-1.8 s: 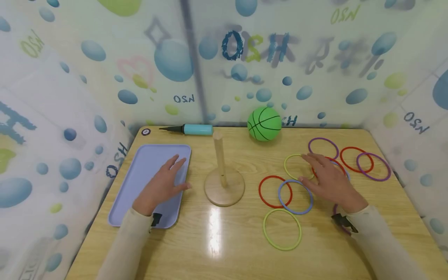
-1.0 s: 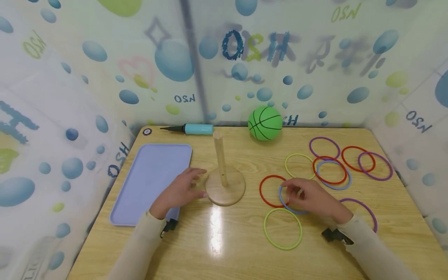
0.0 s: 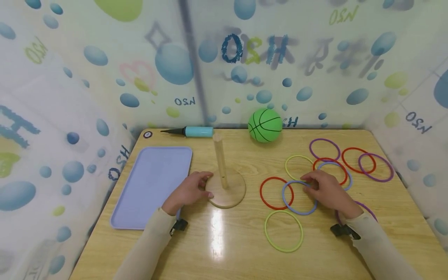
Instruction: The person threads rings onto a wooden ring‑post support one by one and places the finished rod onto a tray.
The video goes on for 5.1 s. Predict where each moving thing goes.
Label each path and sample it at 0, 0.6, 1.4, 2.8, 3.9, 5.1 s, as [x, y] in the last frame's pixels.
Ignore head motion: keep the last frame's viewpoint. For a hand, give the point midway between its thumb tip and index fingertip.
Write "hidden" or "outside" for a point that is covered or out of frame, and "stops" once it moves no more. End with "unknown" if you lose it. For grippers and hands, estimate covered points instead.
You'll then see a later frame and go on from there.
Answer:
blue plastic ring: [300, 198] [297, 201] [275, 189] [226, 154] [235, 178] [236, 182]
right hand: [298, 185] [297, 186] [280, 176] [240, 147] [244, 171] [259, 170]

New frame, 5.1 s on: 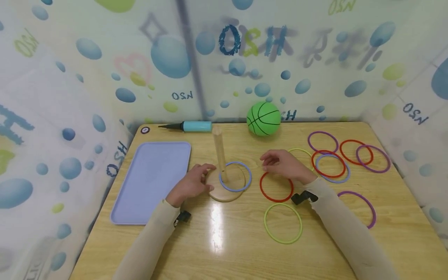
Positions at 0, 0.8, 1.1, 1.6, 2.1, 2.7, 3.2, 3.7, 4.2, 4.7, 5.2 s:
red plastic ring: [277, 186] [275, 186] [270, 182] [264, 177] [255, 161] [235, 140] [227, 146] [233, 161] [236, 175] stops
right hand: [258, 165] [269, 171] [270, 168] [269, 163] [266, 151] [251, 135] [240, 142] [244, 155] [245, 168] [244, 172] [248, 172]

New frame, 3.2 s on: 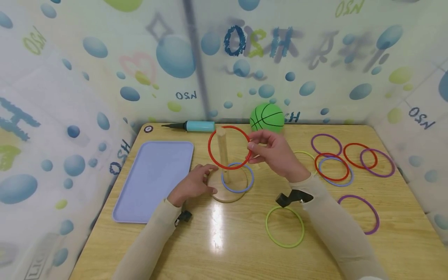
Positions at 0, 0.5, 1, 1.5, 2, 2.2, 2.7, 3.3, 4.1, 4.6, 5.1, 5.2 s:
red plastic ring: [230, 147] [236, 162] [238, 176] stops
yellow-green plastic ring: [285, 226] [285, 226] [285, 226] [285, 226] [285, 226] [285, 226] [285, 226] [283, 223] [272, 210] [264, 196] [255, 176] [252, 170]
right hand: [244, 142] [247, 156] [248, 169] [246, 173] [250, 173] [254, 176] [268, 194] [273, 201] [274, 193] [271, 183] [267, 165] [266, 161]

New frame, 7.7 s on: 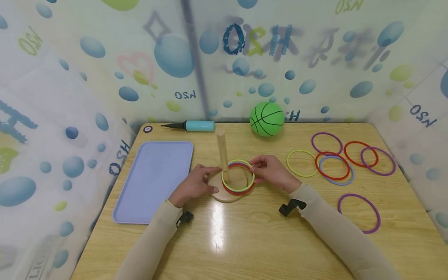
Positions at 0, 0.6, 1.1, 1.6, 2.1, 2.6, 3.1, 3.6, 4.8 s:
red plastic ring: [333, 165] [333, 165] [333, 165] [333, 165] [333, 165] [333, 166] [331, 168] [324, 162] [285, 143]
right hand: [246, 167] [251, 169] [270, 166] [303, 157] [325, 152] [332, 154] [335, 157] [331, 153] [298, 133]

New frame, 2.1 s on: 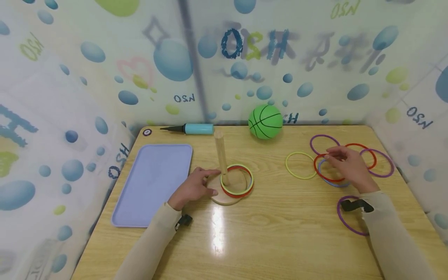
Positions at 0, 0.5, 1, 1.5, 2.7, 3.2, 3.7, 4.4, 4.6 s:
red plastic ring: [331, 168] [331, 168] [330, 170] [322, 163] [283, 145] [244, 138] [227, 146] [232, 164] [234, 167]
right hand: [323, 154] [330, 155] [333, 159] [329, 155] [296, 135] [260, 128] [241, 137] [241, 155] [243, 158]

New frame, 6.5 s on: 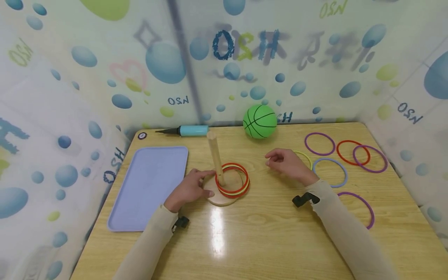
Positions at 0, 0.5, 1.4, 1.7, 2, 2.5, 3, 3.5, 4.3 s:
yellow-green plastic ring: [296, 163] [296, 163] [295, 166] [296, 166] [292, 163] [284, 155] [274, 147] [256, 140] [222, 145]
right hand: [262, 161] [283, 154] [298, 154] [298, 153] [298, 152] [293, 147] [285, 141] [269, 133] [237, 138]

